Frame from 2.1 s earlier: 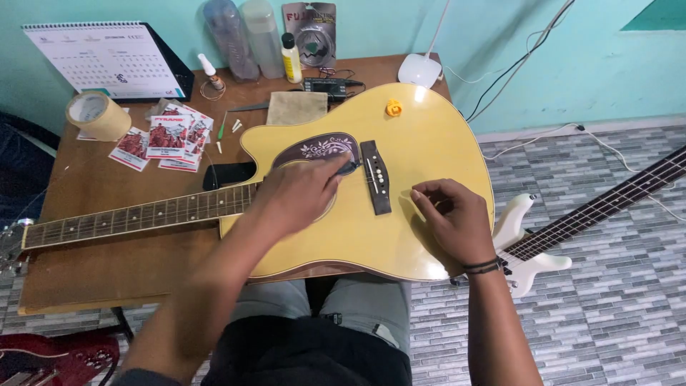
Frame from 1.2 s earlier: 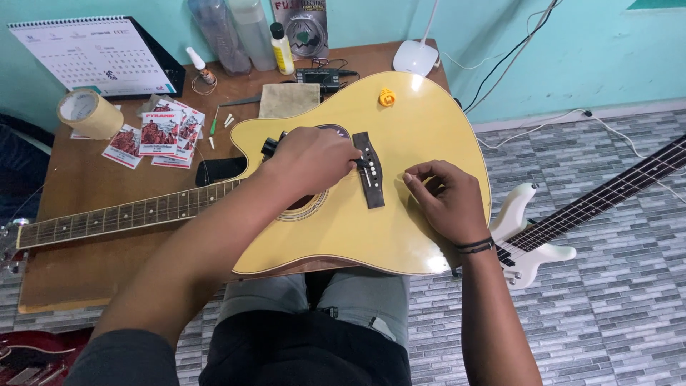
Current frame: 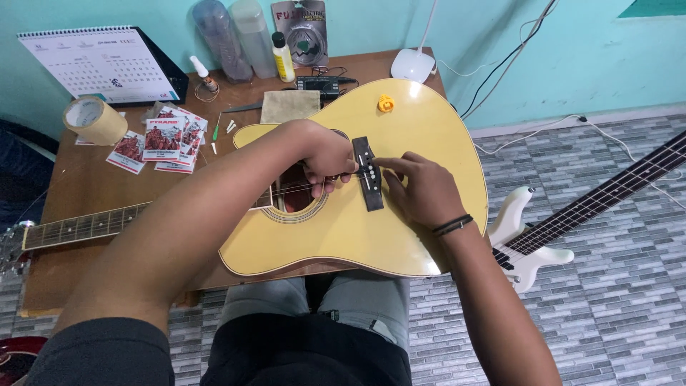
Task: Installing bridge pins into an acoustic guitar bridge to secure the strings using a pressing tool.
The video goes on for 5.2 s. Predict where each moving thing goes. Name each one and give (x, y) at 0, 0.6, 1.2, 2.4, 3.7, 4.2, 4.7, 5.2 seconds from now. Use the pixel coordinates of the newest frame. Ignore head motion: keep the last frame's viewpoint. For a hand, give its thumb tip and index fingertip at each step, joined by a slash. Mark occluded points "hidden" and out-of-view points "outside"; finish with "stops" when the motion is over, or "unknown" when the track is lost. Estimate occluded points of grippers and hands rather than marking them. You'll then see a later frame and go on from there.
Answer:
black string winder and pin tool: (334, 175) (360, 166) (368, 167) (310, 164) (317, 157) (320, 145) (317, 148) (317, 151)
left hand: (352, 165)/(340, 183) (348, 168)/(339, 179) (343, 175)/(339, 183) (351, 167)/(338, 178) (359, 163)/(337, 175) (364, 156)/(342, 164) (362, 156)/(345, 166) (354, 165)/(345, 171)

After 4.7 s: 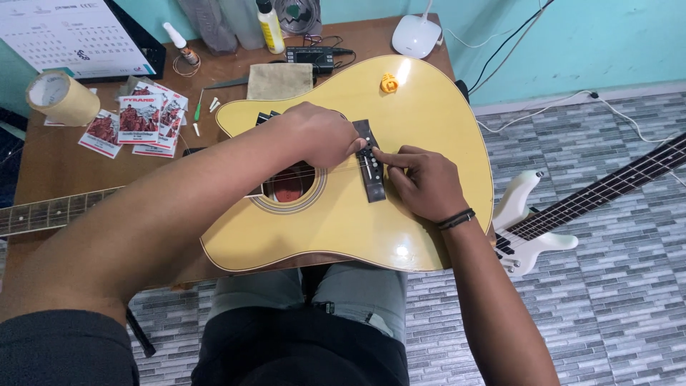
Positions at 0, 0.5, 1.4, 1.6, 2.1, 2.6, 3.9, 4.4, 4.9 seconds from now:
black string winder and pin tool: (309, 132) (308, 135) (306, 150) (304, 151) (305, 155) (303, 141) (312, 135) (354, 147) (357, 145)
left hand: (359, 141)/(340, 151) (350, 150)/(340, 157) (350, 150)/(332, 164) (349, 153)/(329, 167) (356, 150)/(332, 169) (353, 144)/(332, 154) (345, 135)/(314, 155) (353, 139)/(309, 147) (353, 141)/(315, 153)
right hand: (395, 167)/(374, 154) (397, 167)/(375, 153) (395, 168)/(375, 154) (397, 168)/(375, 154) (399, 169)/(373, 153) (401, 163)/(382, 145) (405, 164)/(389, 149) stops

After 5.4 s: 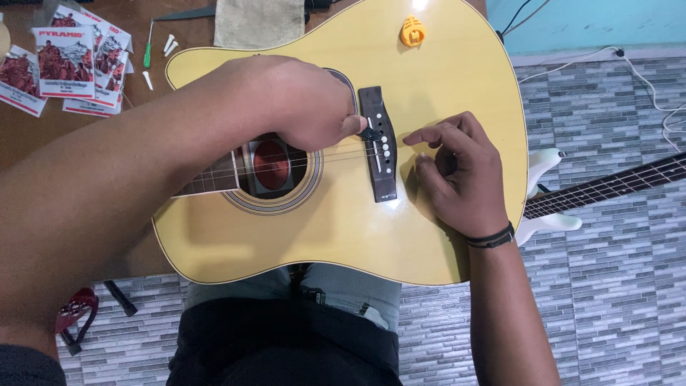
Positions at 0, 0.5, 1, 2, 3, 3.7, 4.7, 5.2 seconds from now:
black string winder and pin tool: (369, 133) (314, 98) (320, 102) (321, 107) (322, 105) (325, 102) (326, 104) (324, 98)
left hand: (366, 121)/(312, 135) (333, 123)/(319, 145) (345, 132)/(340, 153) (375, 130)/(331, 142) (378, 139)/(330, 152) (383, 138)/(335, 147) (379, 137)/(330, 137) (384, 138)/(329, 140)
right hand: (427, 158)/(408, 142) (429, 160)/(407, 143) (420, 167)/(390, 136) stops

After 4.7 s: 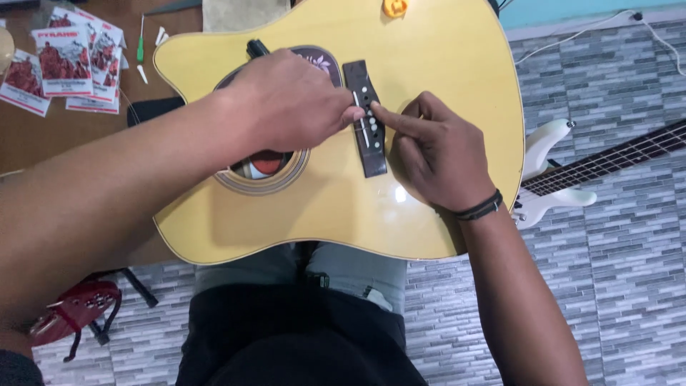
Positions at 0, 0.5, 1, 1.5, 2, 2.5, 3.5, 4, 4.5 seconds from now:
black string winder and pin tool: (304, 83) (302, 77) (301, 81) (299, 82) (304, 73) (303, 84) (310, 63) (303, 77) (303, 83)

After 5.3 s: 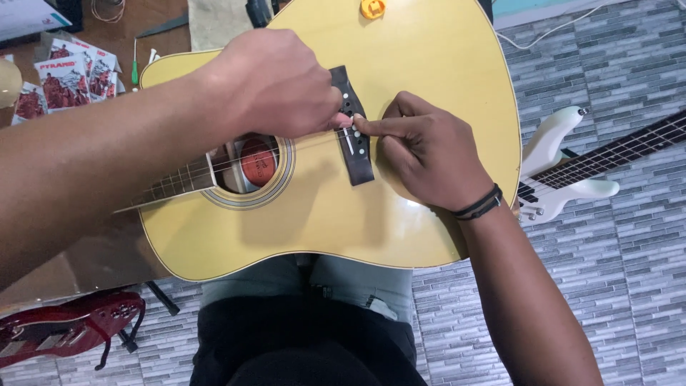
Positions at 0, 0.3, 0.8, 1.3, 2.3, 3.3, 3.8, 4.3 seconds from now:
black string winder and pin tool: (296, 63) (290, 73) (290, 79) (256, 81) (280, 168) (258, 136) (268, 131) (324, 143)
left hand: (349, 121)/(294, 110) (349, 121)/(296, 114) (348, 119)/(300, 111) (313, 115)/(285, 97) (348, 168)/(327, 166) (308, 136)/(303, 160) (316, 140)/(305, 158) (274, 172)/(298, 144)
right hand: (387, 134)/(354, 124) (384, 133)/(355, 125) (393, 134)/(357, 120) (388, 119)/(377, 108) (391, 120)/(378, 116) (395, 124)/(379, 119) (378, 142)/(356, 131) (361, 150)/(349, 133)

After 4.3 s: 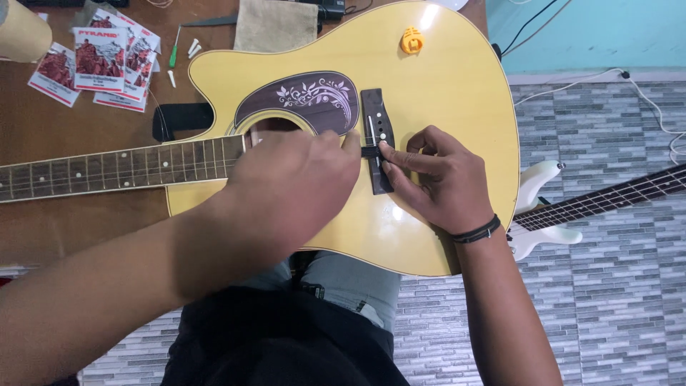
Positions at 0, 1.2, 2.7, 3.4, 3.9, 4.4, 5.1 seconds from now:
black string winder and pin tool: (362, 152) (360, 186) (307, 183) (305, 185) (313, 173) (379, 148) (381, 143)
left hand: (313, 170)/(338, 149) (367, 138)/(366, 169) (334, 155)/(329, 169) (340, 156)/(333, 172) (344, 150)/(379, 143) (375, 143)/(348, 165) (342, 150)/(334, 156)
right hand: (389, 164)/(382, 147) (397, 167)/(384, 148) (417, 162)/(392, 148) stops

